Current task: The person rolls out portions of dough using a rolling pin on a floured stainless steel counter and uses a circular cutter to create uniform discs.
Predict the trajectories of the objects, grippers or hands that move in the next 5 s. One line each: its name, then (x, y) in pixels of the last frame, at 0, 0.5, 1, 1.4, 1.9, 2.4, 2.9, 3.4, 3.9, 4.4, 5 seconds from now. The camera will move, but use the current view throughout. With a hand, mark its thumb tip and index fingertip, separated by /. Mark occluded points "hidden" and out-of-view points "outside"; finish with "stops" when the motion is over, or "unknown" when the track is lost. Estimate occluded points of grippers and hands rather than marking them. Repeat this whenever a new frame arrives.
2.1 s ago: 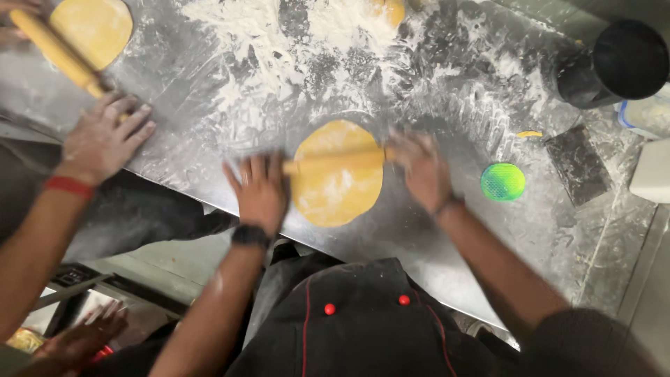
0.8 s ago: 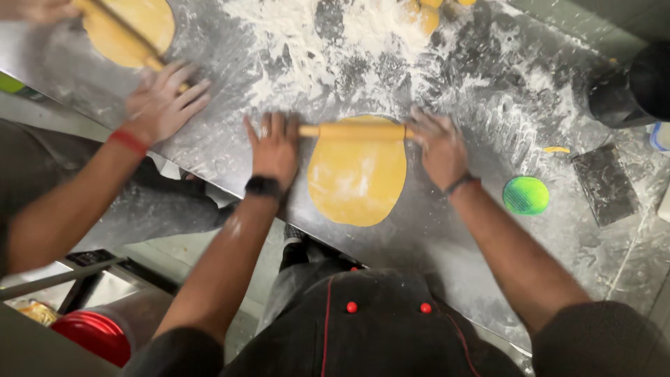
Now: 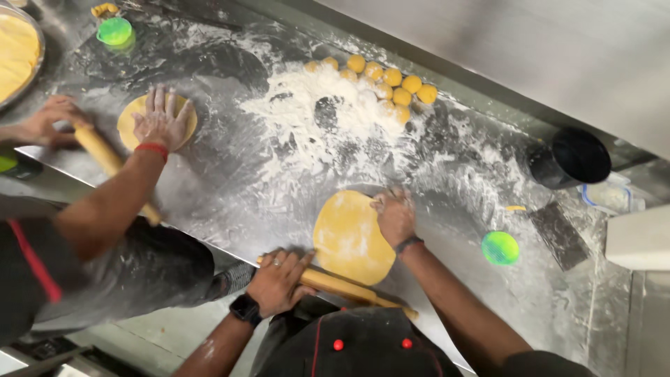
wooden rolling pin: (338, 287) (313, 266) (318, 262) (314, 262) (314, 258) (315, 271) (327, 270) (395, 204) (396, 201) (392, 253) (390, 272)
flat yellow dough sheet: (354, 237) (368, 220) (373, 138) (354, 148) (448, 171) (378, 250) (392, 249) (387, 231) stops
left hand: (315, 291)/(312, 247) (292, 272)/(290, 235) (299, 271)/(292, 234) (297, 272)/(291, 236) (291, 263)/(291, 231) (297, 271)/(299, 241) (308, 275)/(311, 242) (352, 202)/(354, 192) (341, 199)/(342, 184) (331, 248)/(341, 223) (330, 276)/(341, 245)
right hand: (372, 204)/(375, 197) (382, 197)/(378, 191) (366, 127)/(370, 121) (382, 138)/(380, 133) (440, 213)/(437, 201) (363, 245)/(367, 224) (363, 249)/(373, 218) (449, 217)/(442, 205) (451, 219)/(437, 202) (454, 277)/(434, 259) (457, 292)/(441, 271)

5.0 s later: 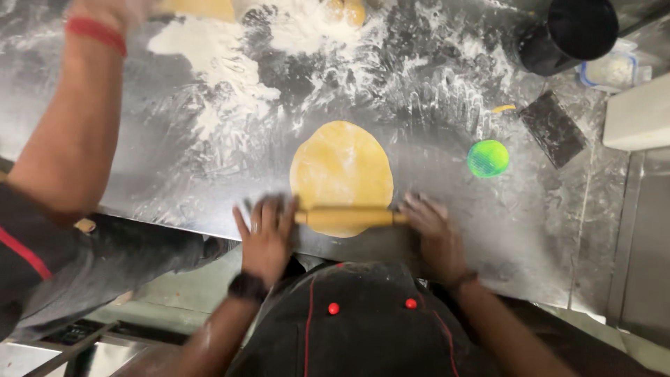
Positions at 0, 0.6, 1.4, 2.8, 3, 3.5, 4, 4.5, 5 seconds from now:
wooden rolling pin: (349, 218) (356, 232) (345, 169) (324, 99) (332, 202) (322, 254) (218, 92) (187, 95) (187, 95)
flat yellow dough sheet: (341, 178) (341, 180) (344, 179) (334, 180) (332, 195) (330, 203) (334, 189) (248, 197) (394, 210)
left hand: (285, 231)/(290, 197) (285, 251)/(293, 218) (282, 176)/(279, 152) (256, 115)/(255, 96) (272, 210)/(266, 181) (269, 239)/(277, 214) (199, 135)/(190, 120) (278, 209)/(289, 195) (369, 255)/(389, 210)
right hand: (423, 227)/(404, 209) (428, 230)/(407, 214) (420, 174)/(398, 163) (393, 95)/(378, 83) (412, 198)/(390, 187) (405, 247)/(396, 236) (377, 194)/(390, 186) (240, 228)/(240, 226) (393, 211)/(405, 191)

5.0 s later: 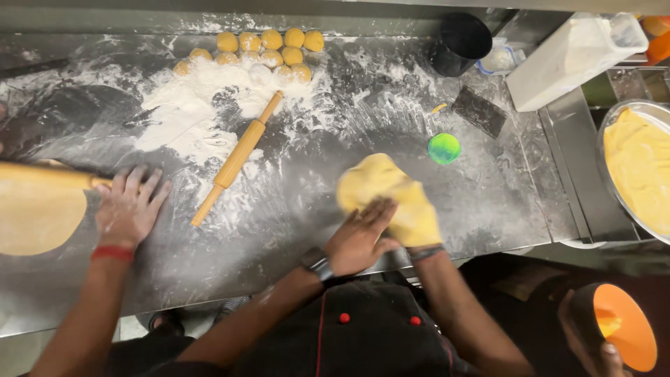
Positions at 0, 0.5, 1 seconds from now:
flat yellow dough sheet: (389, 197) (371, 175) (348, 186)
left hand: (389, 236)/(386, 197) (286, 247)/(279, 219) (302, 242)/(291, 215)
right hand: (389, 199)/(390, 182) (337, 201)/(340, 177) (316, 230)/(326, 192)

